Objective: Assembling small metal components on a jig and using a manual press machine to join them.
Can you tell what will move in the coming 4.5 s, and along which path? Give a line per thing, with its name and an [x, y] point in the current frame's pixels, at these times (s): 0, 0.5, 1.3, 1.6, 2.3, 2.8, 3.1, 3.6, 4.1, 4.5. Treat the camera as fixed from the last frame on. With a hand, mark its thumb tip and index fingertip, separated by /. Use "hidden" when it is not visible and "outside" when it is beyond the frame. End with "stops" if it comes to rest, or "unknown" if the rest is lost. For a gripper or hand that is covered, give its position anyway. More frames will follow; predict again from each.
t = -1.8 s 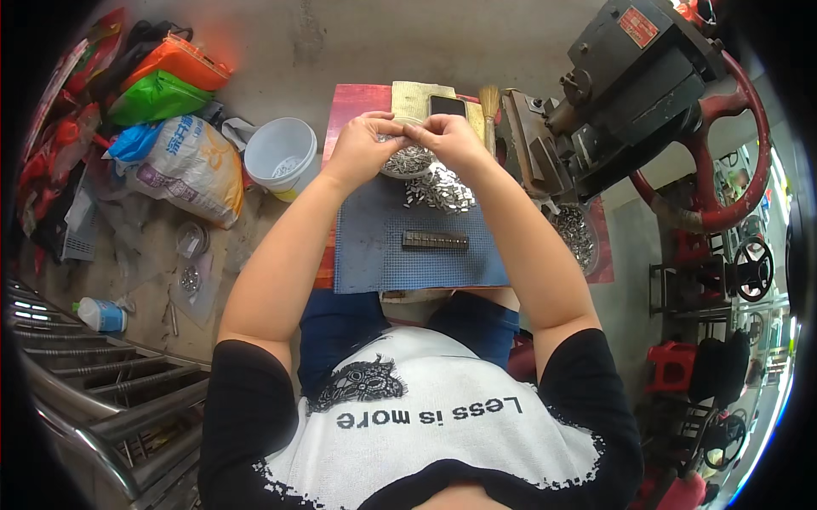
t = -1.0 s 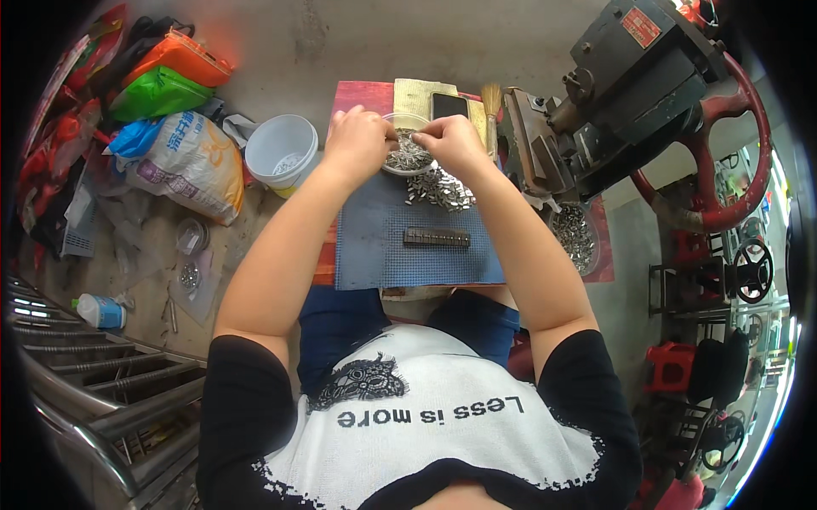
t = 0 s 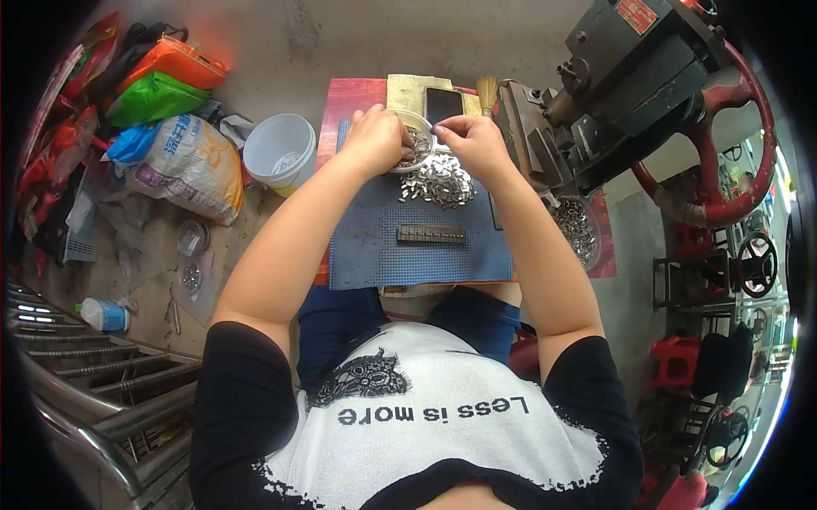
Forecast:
left hand: [406, 156]/[407, 144] [410, 150]/[408, 142] [396, 150]/[400, 143] [391, 145]/[397, 136] [405, 140]/[406, 130] [407, 137]/[408, 123] [400, 131]/[402, 119] [403, 128]/[396, 119] [375, 146]/[377, 143] [399, 148]/[401, 136]
right hand: [436, 130]/[438, 130] [418, 139]/[423, 135] [438, 130]/[445, 135] [433, 135]/[439, 141] [405, 126]/[410, 130] [400, 122]/[408, 128] [399, 117]/[408, 128] [398, 113]/[399, 117] [413, 122]/[421, 123] [424, 130]/[429, 129]

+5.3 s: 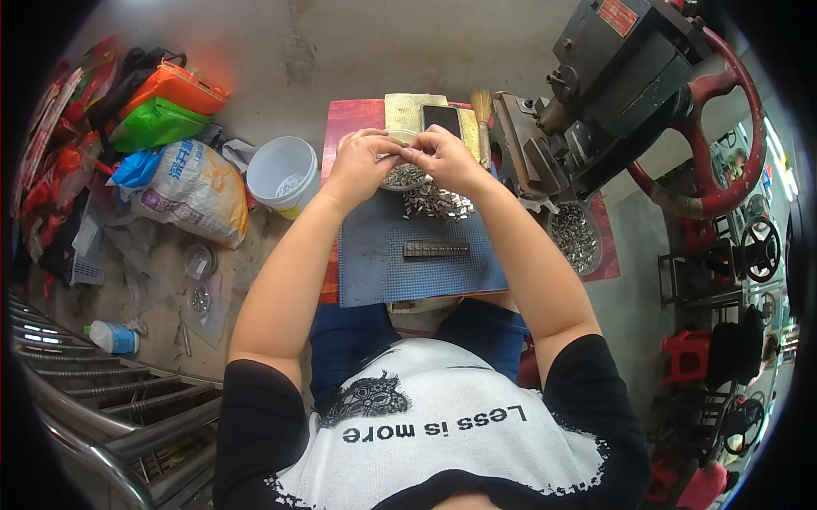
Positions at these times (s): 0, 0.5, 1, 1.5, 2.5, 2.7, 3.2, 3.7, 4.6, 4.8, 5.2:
dark slotted metal jig bar: [437, 250] [437, 250] [437, 250] [437, 250] [437, 250] [437, 250] [416, 244] [415, 246] [420, 247] [427, 247] [430, 247]
left hand: [398, 159]/[402, 149] [404, 153]/[401, 148] [400, 155]/[394, 151] [402, 156]/[392, 150] [406, 157]/[394, 145] [398, 163]/[382, 143] [418, 257]/[402, 238] [417, 254]/[396, 231] [416, 255]/[400, 244] stops
right hand: [401, 155]/[411, 157] [403, 130]/[409, 143] [397, 144]/[400, 144] [397, 145]/[403, 150] [404, 125]/[408, 134] [406, 151]/[411, 157] [416, 238]/[424, 231] [408, 240]/[415, 231] [430, 243]/[436, 233] [446, 242]/[449, 233] [446, 245]/[450, 236]

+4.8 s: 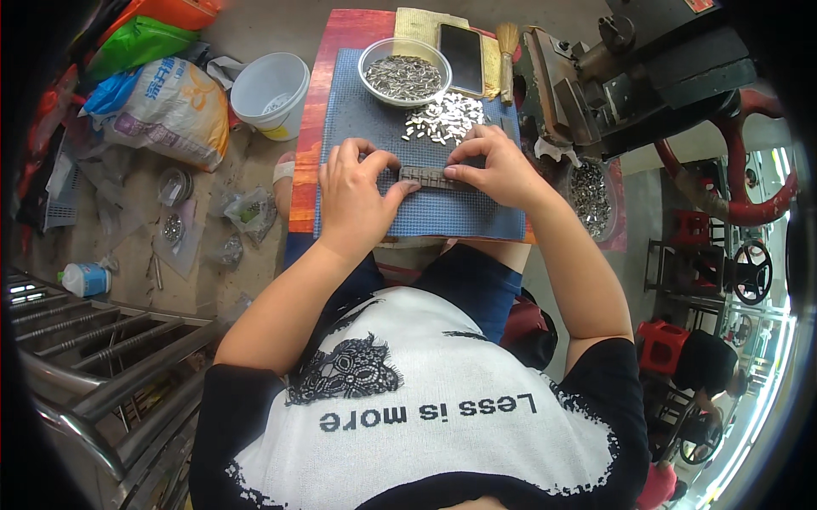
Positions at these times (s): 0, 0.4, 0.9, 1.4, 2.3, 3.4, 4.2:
left hand: [412, 185]/[393, 170] [412, 185]/[394, 169] [409, 185]/[391, 169] [410, 185]/[390, 170] [410, 189]/[393, 170] [345, 106]/[345, 97] [379, 105]/[372, 99]
right hand: [449, 174]/[453, 165] [448, 178]/[454, 168] [451, 174]/[461, 169] [461, 178]/[465, 171] [450, 163]/[457, 158] [492, 116]/[493, 110] [482, 188]/[481, 179]

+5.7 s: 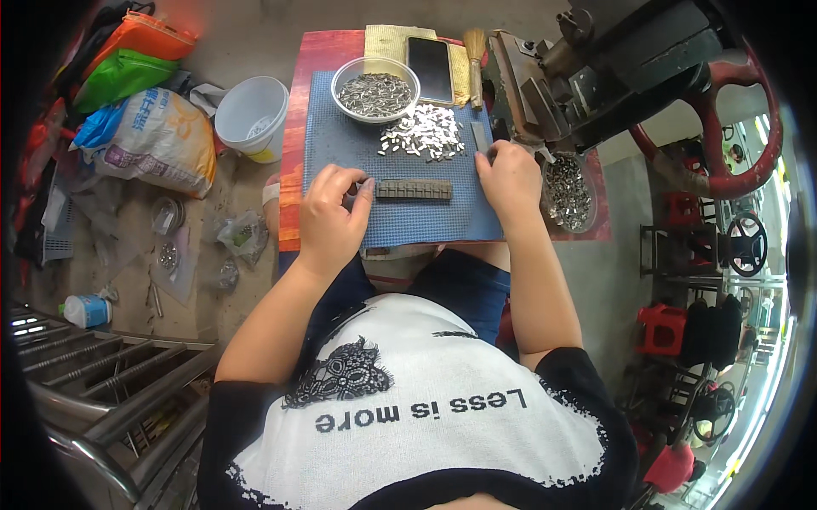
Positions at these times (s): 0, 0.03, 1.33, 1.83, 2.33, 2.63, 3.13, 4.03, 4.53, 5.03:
dark slotted metal jig bar: [414, 190] [414, 190] [405, 194] [554, 100] [563, 106] hidden hidden hidden hidden [569, 195]
flat grey metal strip: [481, 143] [479, 142] [403, 190] [553, 97] hidden hidden hidden hidden hidden [583, 187]
left hand: [368, 184]/[362, 182] [368, 185]/[363, 182] [383, 201]/[375, 187] [530, 150]/[499, 67] [550, 144]/[524, 61] [548, 145]/[520, 62] [550, 147]/[509, 49] [550, 133]/[514, 40] [563, 152]/[556, 52] [568, 213]/[599, 134]
right hand: [478, 154]/[495, 158] [477, 154]/[495, 157] [434, 199]/[432, 181] [555, 109]/[565, 108] [565, 103]/[565, 102] [562, 95]/[558, 108] [704, 159]/[723, 177] [722, 169]/[732, 173] [689, 177]/[699, 185] [589, 183]/[583, 187]

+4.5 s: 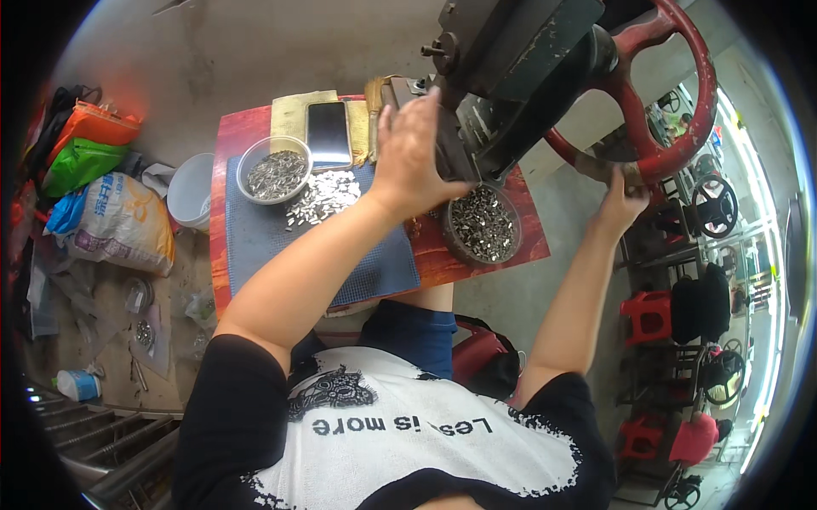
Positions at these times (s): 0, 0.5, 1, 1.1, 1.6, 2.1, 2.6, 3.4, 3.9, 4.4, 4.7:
dark slotted metal jig bar: hidden [492, 222] [511, 209] [507, 209] [322, 259] stops
flat grey metal strip: hidden [484, 218] [386, 207] [380, 205] [371, 202] stops
left hand: [465, 185]/[430, 87] [483, 245]/[492, 158] [389, 239]/[376, 177] [384, 225]/[369, 173] [307, 240]/[301, 226] [313, 266]/[297, 235] [316, 269]/[305, 246] [294, 229]/[291, 225] [281, 236]/[278, 232] [291, 268]/[285, 261] [290, 266]/[287, 260]
right hand: [619, 166]/[634, 171] [508, 205]/[506, 210] [523, 202]/[507, 202] [514, 202]/[500, 203] [328, 267]/[327, 244] [361, 219]/[357, 209] [349, 207]/[342, 184] [334, 214]/[333, 206] [312, 224]/[315, 215] [357, 254]/[353, 238] [355, 263]/[344, 251]

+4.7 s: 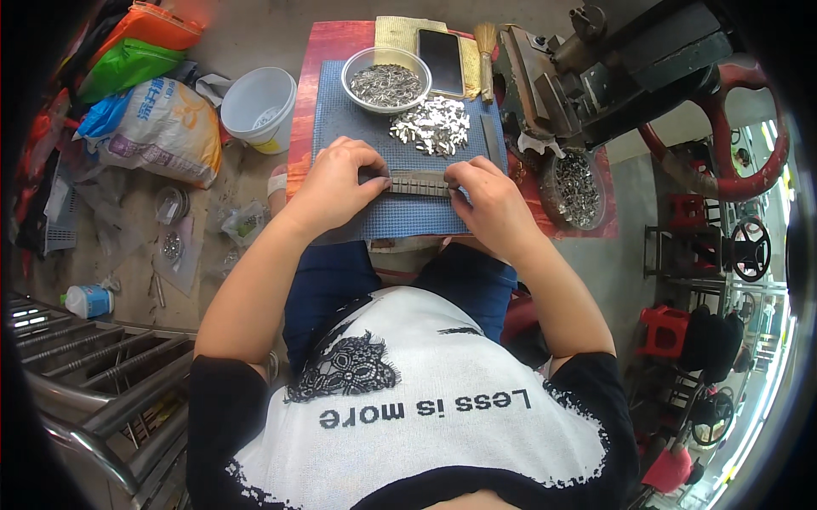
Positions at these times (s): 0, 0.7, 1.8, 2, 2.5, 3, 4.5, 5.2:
left hand: [382, 184]/[378, 176] [421, 153]/[420, 145] [407, 145]/[407, 138] [401, 149]/[400, 142] [386, 160]/[387, 152] [390, 170]/[387, 160] [395, 158]/[390, 152] [397, 186]/[397, 173]
right hand: [456, 194]/[451, 179] [443, 150]/[444, 144] [452, 189]/[454, 177] [450, 194]/[450, 182] [450, 192]/[451, 183] [449, 157]/[454, 154] [436, 172]/[435, 164] [431, 188]/[431, 178]

